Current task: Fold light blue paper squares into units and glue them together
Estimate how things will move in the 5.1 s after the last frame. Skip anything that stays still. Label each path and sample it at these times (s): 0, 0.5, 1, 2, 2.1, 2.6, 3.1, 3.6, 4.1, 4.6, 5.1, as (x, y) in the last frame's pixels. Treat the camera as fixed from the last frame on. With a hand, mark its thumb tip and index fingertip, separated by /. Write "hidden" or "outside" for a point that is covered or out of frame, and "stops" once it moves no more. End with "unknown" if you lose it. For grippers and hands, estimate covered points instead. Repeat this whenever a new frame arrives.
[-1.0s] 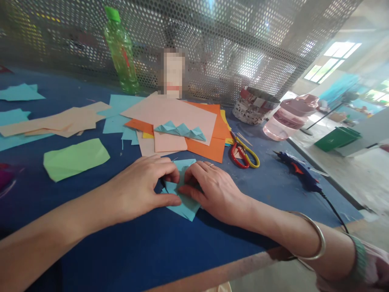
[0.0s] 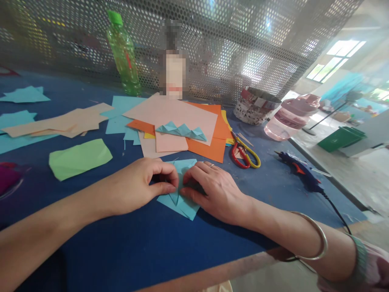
left hand: (176, 186)/(172, 193) (176, 189)/(174, 195) (171, 191)/(171, 203) (178, 186)/(172, 197) (177, 187)/(171, 199) (178, 188)/(173, 196) (176, 189)/(169, 193) (179, 189)/(170, 194) (175, 190)/(175, 187) (171, 191)/(169, 187) (174, 192)/(165, 184)
right hand: (181, 189)/(186, 184) (181, 190)/(186, 184) (182, 190)/(186, 185) (181, 189)/(186, 185) (182, 189)/(186, 186) (182, 196)/(189, 188) (183, 200)/(188, 188) (179, 201)/(188, 187) (182, 200)/(184, 193) (179, 201)/(177, 193) (180, 202)/(177, 197)

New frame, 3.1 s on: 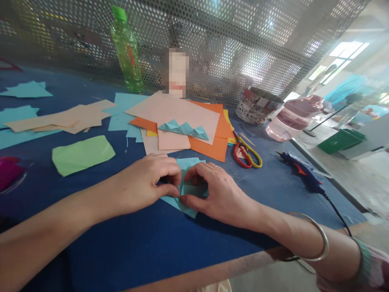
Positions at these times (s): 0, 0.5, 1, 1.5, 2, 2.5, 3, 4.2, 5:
light blue folded paper square: (184, 187) (185, 186) (184, 184) (183, 183) (181, 183) (181, 182) (179, 182) (182, 183) (185, 177)
left hand: (178, 187)/(171, 190) (180, 187)/(172, 192) (177, 188)/(177, 185) (173, 189)/(170, 185) (176, 190)/(167, 182) (175, 182)/(166, 179) (166, 174)/(162, 170) (178, 194)/(167, 184) (175, 167)/(163, 166)
right hand: (185, 197)/(190, 186) (180, 199)/(190, 185) (184, 198)/(186, 191) (181, 199)/(179, 191) (181, 200)/(179, 195) (182, 200)/(178, 195) (188, 195)/(178, 195) (201, 189)/(177, 197) (203, 165)/(191, 158)

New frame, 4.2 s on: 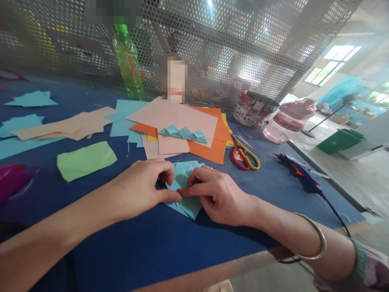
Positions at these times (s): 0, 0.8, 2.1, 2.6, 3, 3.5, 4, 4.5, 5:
light blue folded paper square: (182, 186) (186, 181) (187, 186) (186, 186) (192, 182) (190, 180) (187, 178) (188, 178) (183, 179)
left hand: (178, 197)/(168, 187) (175, 171)/(164, 170) (187, 190)/(173, 186) (188, 203)/(175, 181) (188, 173)/(181, 171) (183, 184)/(186, 191) (173, 180)/(181, 185) (176, 178)/(182, 185) (174, 182)/(168, 192)
right hand: (201, 192)/(178, 200) (202, 168)/(191, 161) (208, 181)/(192, 172) (193, 188)/(191, 179) (205, 169)/(203, 164) (212, 177)/(197, 176) (208, 180)/(189, 175) (206, 181)/(185, 174) (203, 186)/(185, 188)

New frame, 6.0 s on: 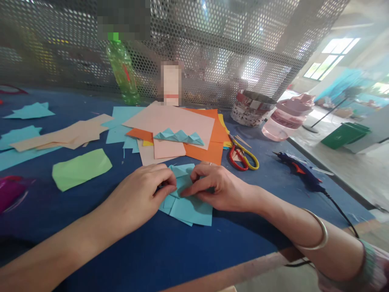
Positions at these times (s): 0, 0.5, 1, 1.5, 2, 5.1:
left hand: (175, 183)/(171, 192) (174, 182)/(171, 192) (173, 182)/(171, 191) (173, 184)/(170, 179) (165, 184)/(158, 172) (173, 203)/(174, 217)
right hand: (198, 189)/(182, 199) (198, 190)/(180, 202) (197, 190)/(177, 195) (197, 194)/(176, 204) (197, 194)/(176, 206) (179, 190)/(187, 174)

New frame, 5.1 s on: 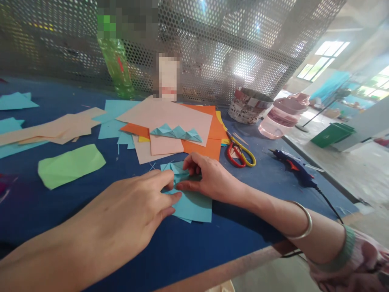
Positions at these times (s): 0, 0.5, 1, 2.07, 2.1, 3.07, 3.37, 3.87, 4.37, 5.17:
right hand: (177, 187)/(185, 171) (184, 179)/(186, 170) (184, 180)/(183, 174) (189, 183)/(183, 186) (189, 183)/(183, 186) (191, 183)/(183, 187) (189, 182)/(182, 188) (191, 183)/(182, 189) (192, 183)/(185, 190) (197, 186)/(186, 194)

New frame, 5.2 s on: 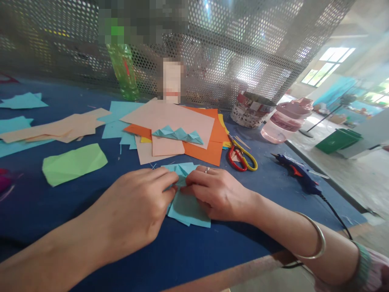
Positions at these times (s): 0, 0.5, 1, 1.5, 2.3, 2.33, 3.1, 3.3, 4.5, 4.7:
right hand: (197, 189)/(186, 196) (200, 187)/(187, 194) (193, 190)/(198, 201) (203, 191)/(184, 191) (192, 185)/(187, 188) (192, 185)/(187, 188) (201, 187)/(183, 193) (197, 188)/(191, 198) (208, 172)/(187, 175) (205, 176)/(190, 179)

